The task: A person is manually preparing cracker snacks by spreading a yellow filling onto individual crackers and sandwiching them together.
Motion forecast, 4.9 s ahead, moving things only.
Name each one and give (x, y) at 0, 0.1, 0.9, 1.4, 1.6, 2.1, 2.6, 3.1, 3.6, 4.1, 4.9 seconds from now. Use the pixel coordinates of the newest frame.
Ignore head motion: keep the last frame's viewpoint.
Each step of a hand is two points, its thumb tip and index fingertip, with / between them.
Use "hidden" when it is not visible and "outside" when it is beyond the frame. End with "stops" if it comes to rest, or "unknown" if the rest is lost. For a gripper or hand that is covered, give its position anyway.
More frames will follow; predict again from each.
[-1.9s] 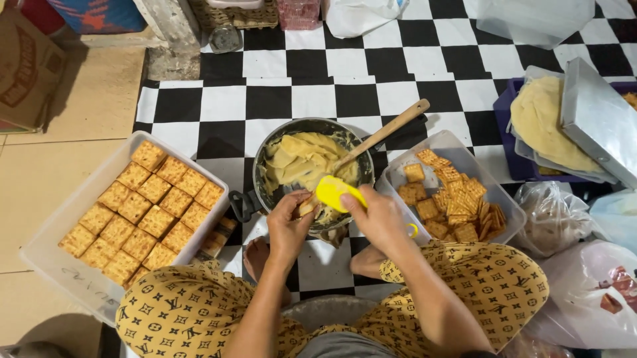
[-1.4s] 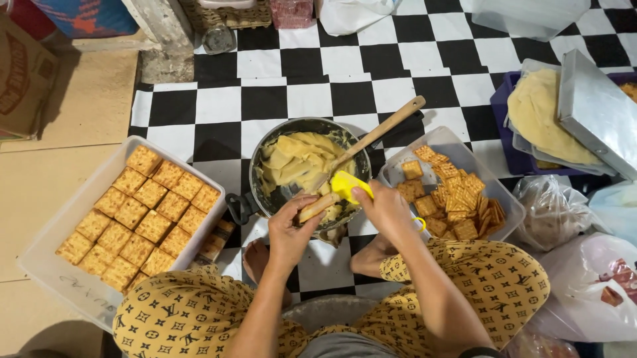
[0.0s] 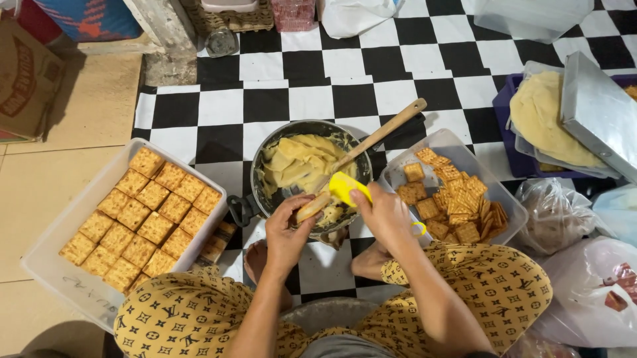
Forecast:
yellow spatula: (350, 189) (360, 187) (340, 182) (351, 180) (340, 184) (346, 181) (361, 184) (426, 160) (538, 151) (622, 204) (329, 181)
filled cracker sandwich: (314, 207) (317, 210) (315, 206) (314, 209) (315, 211) (260, 216) (94, 215) (125, 186) hidden hidden (119, 189)
left hand: (321, 213)/(312, 200) (325, 217)/(314, 204) (315, 212)/(310, 202) (319, 215)/(305, 201) (321, 216)/(306, 201) (255, 207)/(265, 203) (112, 203)/(110, 212) (128, 190)/(129, 198) (325, 197)/(323, 192) (414, 195)/(409, 187) (270, 182)/(261, 181)
right hand: (352, 192)/(366, 201) (362, 190)/(375, 199) (347, 192)/(351, 201) (358, 189)/(363, 198) (350, 190)/(352, 203) (355, 188)/(352, 196) (370, 191)/(371, 203) (435, 172)/(435, 182) (527, 178)/(521, 164) (584, 240)/(585, 216) (344, 189)/(348, 186)

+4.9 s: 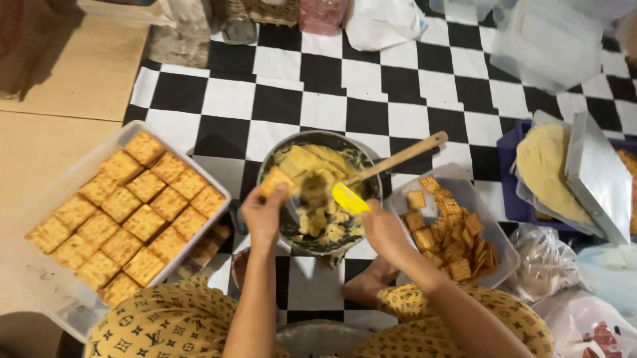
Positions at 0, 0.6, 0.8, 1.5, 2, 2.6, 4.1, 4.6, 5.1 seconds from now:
yellow spatula: (350, 200) (304, 164) (299, 164) (294, 158) (311, 149) (305, 193) (310, 197) (320, 198) (317, 195)
square cracker spread with filling: (277, 183) (248, 185) (242, 180) (244, 179) (261, 180) (290, 191) (300, 192) (295, 186) (296, 185)
left hand: (288, 189)/(277, 185) (249, 182)/(247, 181) (241, 177)/(244, 180) (243, 179)/(238, 176) (257, 181)/(255, 176) (268, 181)/(285, 177) (281, 182)/(293, 178) (273, 177)/(288, 172) (273, 178)/(286, 173)
right hand: (366, 214)/(368, 210) (312, 171)/(319, 168) (305, 169)/(311, 170) (297, 163)/(291, 164) (311, 156)/(308, 154) (327, 213)/(317, 200) (335, 216)/(323, 208) (346, 214)/(340, 208) (336, 218)/(330, 206)

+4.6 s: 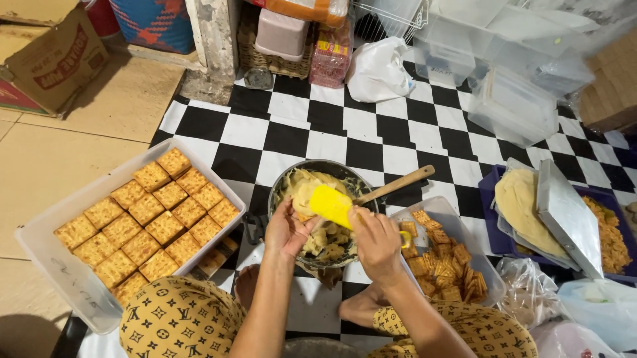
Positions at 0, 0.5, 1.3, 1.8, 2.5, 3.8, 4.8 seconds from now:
yellow spatula: (332, 206) (328, 207) (352, 243) (352, 243) (352, 243) hidden hidden
square cracker spread with filling: (304, 206) (303, 207) (300, 211) (330, 212) (342, 212) (349, 227) (352, 229)
plain square cracker: hidden hidden hidden hidden (407, 204) (350, 222) (353, 225)
left hand: (285, 198)/(298, 194) (284, 200)/(295, 197) (279, 201)/(289, 200) (314, 201)/(322, 197) (321, 202)/(328, 205) (359, 230)/(344, 215) (355, 238)/(344, 218)
right hand: (354, 219)/(349, 214) (344, 226)/(338, 216) (381, 229)/(378, 226) (403, 233)/(420, 224) (420, 206)/(418, 204) (353, 239)/(358, 218) (351, 240)/(359, 220)

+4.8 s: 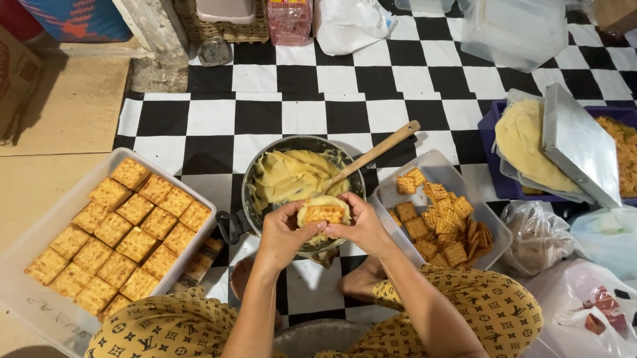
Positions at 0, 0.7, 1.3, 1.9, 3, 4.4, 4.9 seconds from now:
yellow spatula: hidden (319, 220) (325, 206) (323, 207) (337, 197) (342, 192) (319, 214)
square cracker spread with filling: (323, 217) (290, 208) (287, 206) (291, 208) (303, 204) (292, 209) (294, 214)
plain square cracker: (323, 213) (290, 204) (286, 203) (293, 210) (305, 208) (292, 212) (296, 216)
left hand: (326, 227)/(314, 206) (300, 208)/(285, 204) (299, 206)/(283, 200) (302, 215)/(293, 199) (309, 212)/(299, 201) (309, 216)/(291, 201) (309, 217)/(300, 201)
right hand: (322, 229)/(331, 204) (337, 227)/(331, 213) (340, 221)/(338, 204) (332, 216)/(337, 218) (342, 206)/(350, 216) (350, 198)/(355, 208) (329, 220)/(342, 218)

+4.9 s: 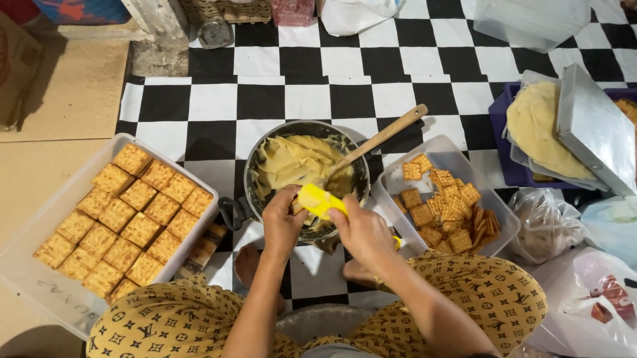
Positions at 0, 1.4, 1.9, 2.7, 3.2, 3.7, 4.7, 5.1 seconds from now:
yellow spatula: (321, 202) (333, 192) (329, 196) (336, 192) (334, 196) (340, 191) (343, 189) (345, 189)
square cracker spread with filling: (297, 203) (301, 199) (303, 201) (305, 199) stops
plain square cracker: (299, 205) (303, 201) (304, 203) (307, 201) stops
right hand: (332, 208)/(345, 206) (340, 200)/(351, 209) (337, 204)/(349, 212) (344, 199)/(356, 207) (341, 202)/(355, 209) (348, 199)/(359, 206) stops

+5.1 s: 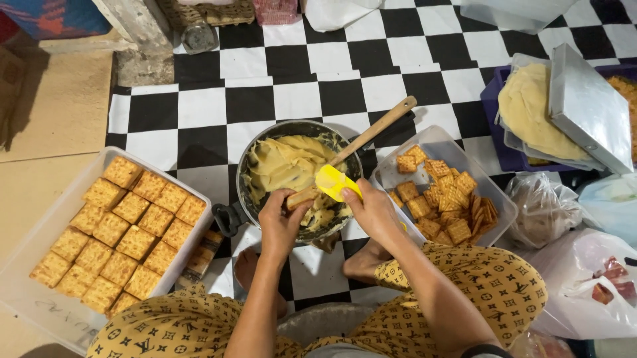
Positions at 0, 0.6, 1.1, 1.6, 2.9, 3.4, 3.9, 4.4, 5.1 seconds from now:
yellow spatula: (337, 184) (333, 184) (332, 187) (329, 193) (340, 220) (345, 204) (364, 192) (324, 199) (333, 198)
square cracker spread with filling: (302, 197) (303, 199) (302, 198) (302, 200) (285, 187) (284, 186) (297, 196) (299, 206) (306, 206)
plain square cracker: (303, 200) (305, 201) (304, 200) (304, 202) (285, 185) (284, 183) (300, 198) (301, 208) (308, 208)
left hand: (313, 203)/(298, 195) (321, 209)/(305, 195) (314, 203)/(304, 189) (314, 204)/(304, 188) (290, 178)/(278, 174) (294, 184)/(280, 176) (309, 195)/(298, 181) (314, 204)/(305, 186) (319, 202)/(312, 189)
right hand: (343, 190)/(355, 201) (338, 191)/(352, 202) (338, 193)/(351, 203) (337, 199)/(351, 208) (357, 237)/(351, 221) (354, 211)/(354, 218) (371, 206)/(374, 206) (333, 206)/(350, 210) (344, 205)/(358, 210)

